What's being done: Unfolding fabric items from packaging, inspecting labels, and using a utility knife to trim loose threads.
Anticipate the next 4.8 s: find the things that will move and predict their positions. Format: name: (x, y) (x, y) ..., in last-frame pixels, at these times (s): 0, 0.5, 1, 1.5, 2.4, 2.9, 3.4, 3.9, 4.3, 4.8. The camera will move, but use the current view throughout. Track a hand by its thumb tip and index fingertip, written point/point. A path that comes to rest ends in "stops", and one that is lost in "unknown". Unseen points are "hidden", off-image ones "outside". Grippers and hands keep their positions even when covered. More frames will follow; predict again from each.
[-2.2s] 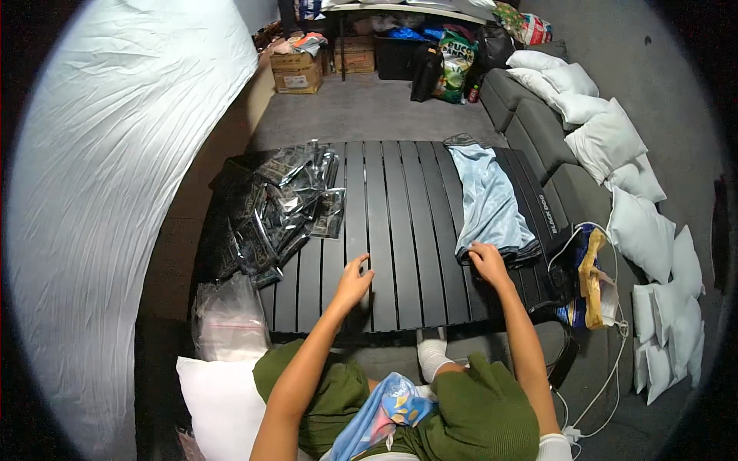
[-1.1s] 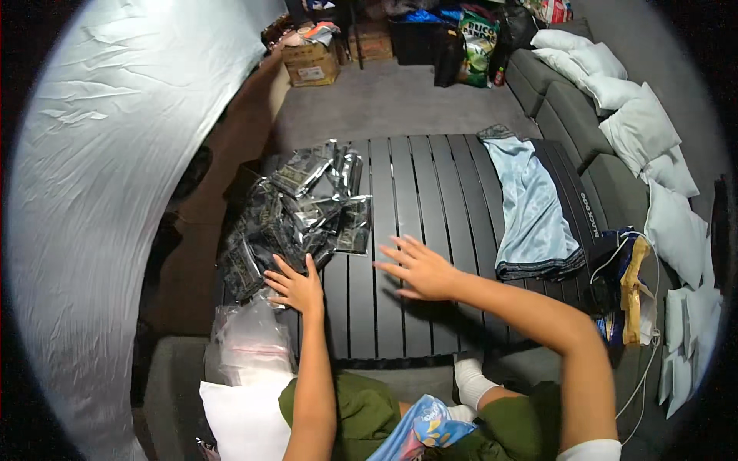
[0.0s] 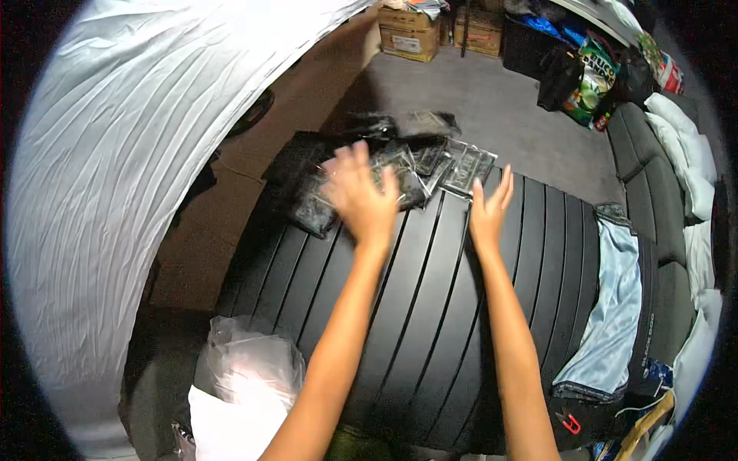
pile of black plastic packets: (398, 171) (412, 149) (424, 149) (446, 151) (466, 132) hidden hidden hidden hidden hidden
light blue fabric sleeve with black trim: (609, 311) (609, 311) (609, 311) (609, 311) (609, 311) (604, 315) (622, 318) (590, 429) (467, 333) (442, 331)
left hand: (382, 169)/(346, 149) (398, 159)/(370, 138) (333, 135)/(305, 121) (442, 170)/(436, 135) (407, 215)/(406, 185) (479, 418)/(483, 418) (501, 417)/(515, 412) (478, 388)/(485, 370) (359, 320)/(339, 280) (337, 312)/(315, 308)
right hand: (470, 182)/(504, 167) (480, 211)/(502, 191) (473, 210)/(491, 191) (478, 211)/(496, 191) (430, 263)/(440, 246) (589, 367)/(593, 358) (620, 352)/(621, 343) unknown

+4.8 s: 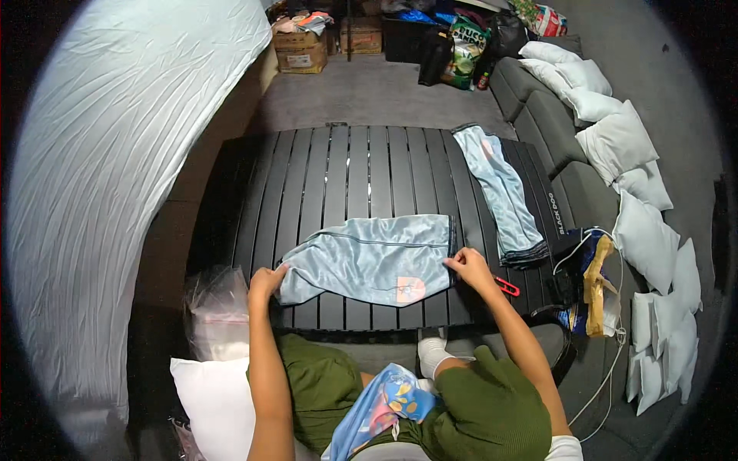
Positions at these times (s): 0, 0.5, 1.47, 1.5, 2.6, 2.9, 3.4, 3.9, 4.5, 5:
light blue fabric sleeve with black trim: (369, 260) (401, 264) (380, 259) (385, 261) (378, 259) (373, 260) (376, 258) (380, 258) (387, 257) (382, 265)
left hand: (285, 267)/(272, 275) (273, 239)/(266, 245) (284, 244)/(275, 228) (299, 246)/(291, 229) (356, 254)/(359, 253) (384, 346)/(386, 344) (381, 292)/(372, 298) (300, 247)/(293, 254) (275, 228)/(283, 227) (296, 246)/(294, 234)
right hand: (446, 263)/(460, 261) (498, 213)/(500, 215) (467, 227)/(458, 215) (466, 228)/(457, 216) (468, 241)/(463, 220) (466, 244)/(462, 223) (471, 255)/(465, 230) (467, 240)/(459, 230) (485, 219)/(478, 211) (462, 247)/(459, 238)

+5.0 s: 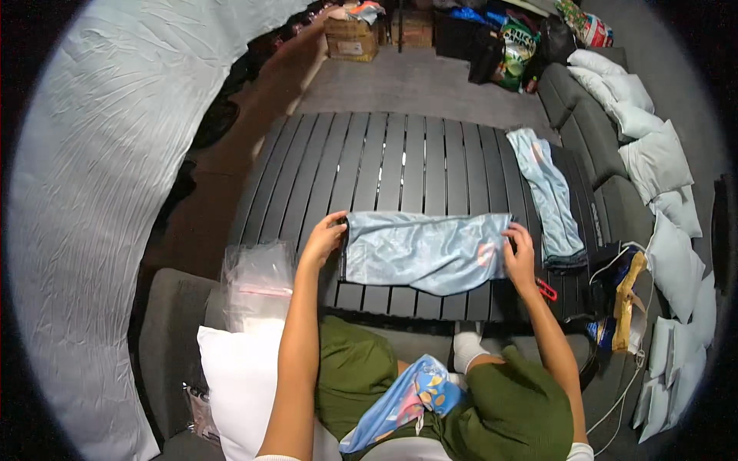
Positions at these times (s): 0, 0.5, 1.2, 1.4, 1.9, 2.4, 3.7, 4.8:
light blue fabric sleeve with black trim: (427, 251) (435, 247) (442, 245) (442, 243) (443, 245) (451, 221) (458, 236) (422, 228)
red thread snips: (545, 289) (545, 289) (536, 279) (537, 283) hidden hidden hidden (554, 234)
left hand: (344, 222)/(343, 210) (355, 220)/(355, 208) (377, 233)/(379, 213) (378, 237)/(381, 214) (379, 230)/(380, 215) (352, 229)/(349, 199) (436, 299)/(440, 254) (330, 224)/(318, 193)
right hand: (509, 241)/(507, 232) (447, 347)/(439, 344) (536, 286)/(543, 274) (538, 290)/(545, 285) (517, 228)/(520, 231) (544, 215)/(545, 216) (488, 256)/(480, 234) (536, 242)/(535, 233)

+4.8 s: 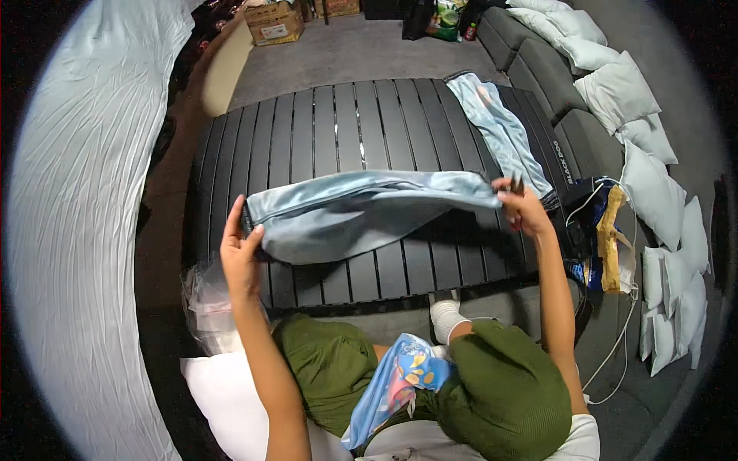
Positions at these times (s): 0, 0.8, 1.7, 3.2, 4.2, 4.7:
light blue fabric sleeve with black trim: (363, 211) (364, 236) (349, 260) (336, 258) stops
red thread snips: (515, 187) (464, 240) (443, 253) (438, 249) (442, 269) (434, 271)
left hand: (265, 231)/(247, 200) (396, 257)/(399, 234) (406, 274)/(418, 274) (384, 259)/(384, 258) (402, 274)/(405, 248) (408, 279)/(404, 240)
right hand: (497, 198)/(493, 188) (450, 254)/(466, 256) (432, 272)/(436, 273) (432, 270)/(437, 257) (426, 281)/(439, 266) (417, 286)/(441, 266)

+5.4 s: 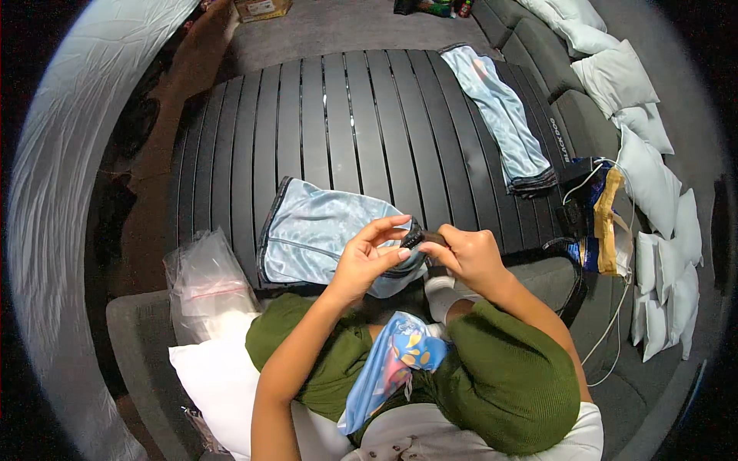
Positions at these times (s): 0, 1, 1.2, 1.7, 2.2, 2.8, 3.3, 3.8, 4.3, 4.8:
red thread snips: (436, 240) (432, 242) (442, 235) (432, 247) (440, 236) (433, 247) (440, 238) (433, 247) (441, 244) (455, 239)
right hand: (420, 255)/(447, 245) (418, 256)/(444, 237) (426, 246)/(451, 232) (418, 258)/(444, 238) (424, 251)/(451, 233) (420, 263)/(447, 240) (426, 252)/(453, 237) (421, 259)/(448, 242) (426, 257)/(453, 237) (431, 248)/(428, 217)

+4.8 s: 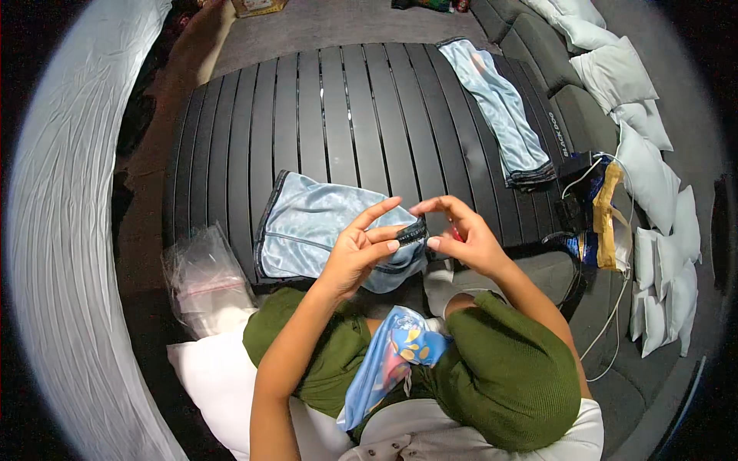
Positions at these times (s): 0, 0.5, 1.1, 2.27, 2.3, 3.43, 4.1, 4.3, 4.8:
red thread snips: (454, 232) (451, 250) hidden (439, 283) (439, 282) (431, 252) (430, 249) (427, 250) (425, 243)
left hand: (396, 246)/(395, 201) (380, 252)/(395, 242) (384, 279)/(411, 270) (405, 245)/(420, 253) (403, 242)/(416, 247) (401, 247)/(371, 202) unknown
right hand: (430, 240)/(426, 209) (433, 252)/(435, 237) (450, 270)/(454, 264) (445, 266)/(442, 261) (444, 267)/(439, 260) (424, 263)/(431, 228) (422, 259)/(433, 232) stops

